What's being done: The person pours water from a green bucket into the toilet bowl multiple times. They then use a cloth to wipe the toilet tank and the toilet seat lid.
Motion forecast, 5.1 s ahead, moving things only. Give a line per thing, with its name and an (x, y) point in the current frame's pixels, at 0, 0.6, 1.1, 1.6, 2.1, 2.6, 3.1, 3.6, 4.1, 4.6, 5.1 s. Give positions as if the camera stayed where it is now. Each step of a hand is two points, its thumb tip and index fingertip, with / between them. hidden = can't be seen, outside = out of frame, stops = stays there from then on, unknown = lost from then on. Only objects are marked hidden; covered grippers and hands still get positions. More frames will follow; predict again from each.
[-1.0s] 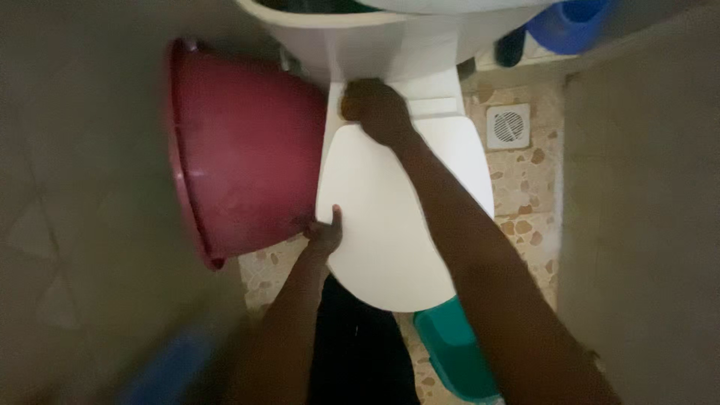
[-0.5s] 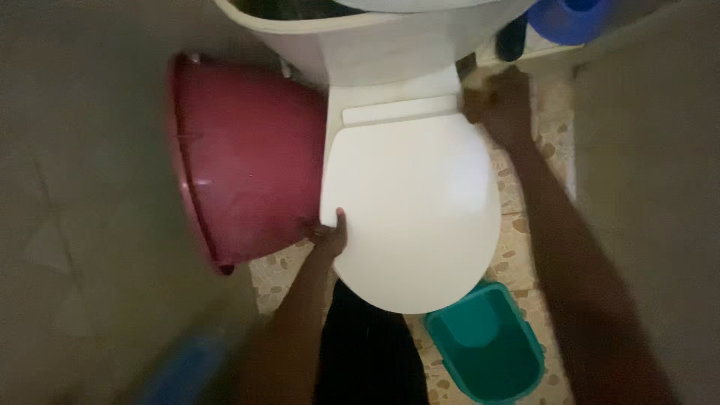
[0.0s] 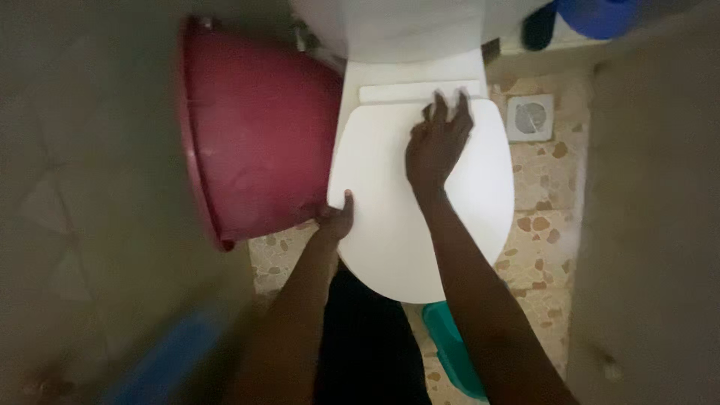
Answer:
white toilet seat lid: (420, 199) (426, 196) (426, 196) (426, 196) (426, 196) (426, 196) (408, 210) (410, 127) outside outside outside
small brown cloth: (434, 116) (396, 263) (408, 264) (424, 265) (455, 230) (503, 188) (407, 146) (462, 91) outside outside (423, 53)
left hand: (352, 191)/(322, 197) (343, 231)/(338, 228) (342, 253)/(337, 249) (340, 258)/(339, 255) (347, 266)/(345, 262) (345, 264)/(349, 266) (339, 268)/(338, 262) (265, 184)/(278, 158) outside outside outside
right hand: (418, 126)/(432, 98) (401, 275)/(392, 258) (372, 239)/(376, 216) (443, 262)/(436, 246) (410, 230)/(459, 213) (470, 200)/(488, 174) (398, 180)/(395, 148) (584, 140)/(581, 125) outside outside (468, 37)/(465, 56)

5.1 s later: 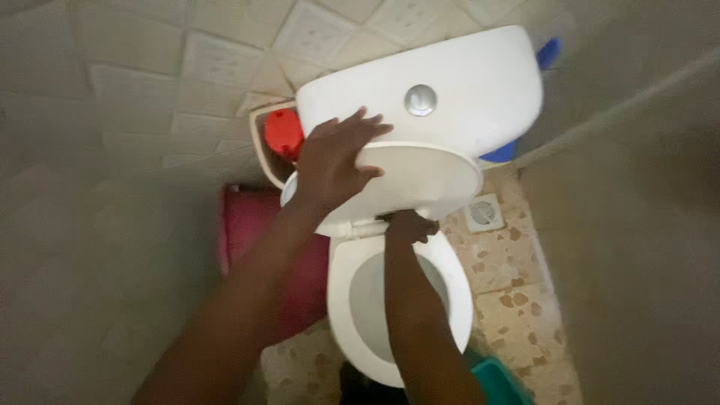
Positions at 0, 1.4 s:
small brown cloth: (396, 218) (369, 222)
right hand: (425, 208)/(425, 216) (391, 219)/(375, 215)

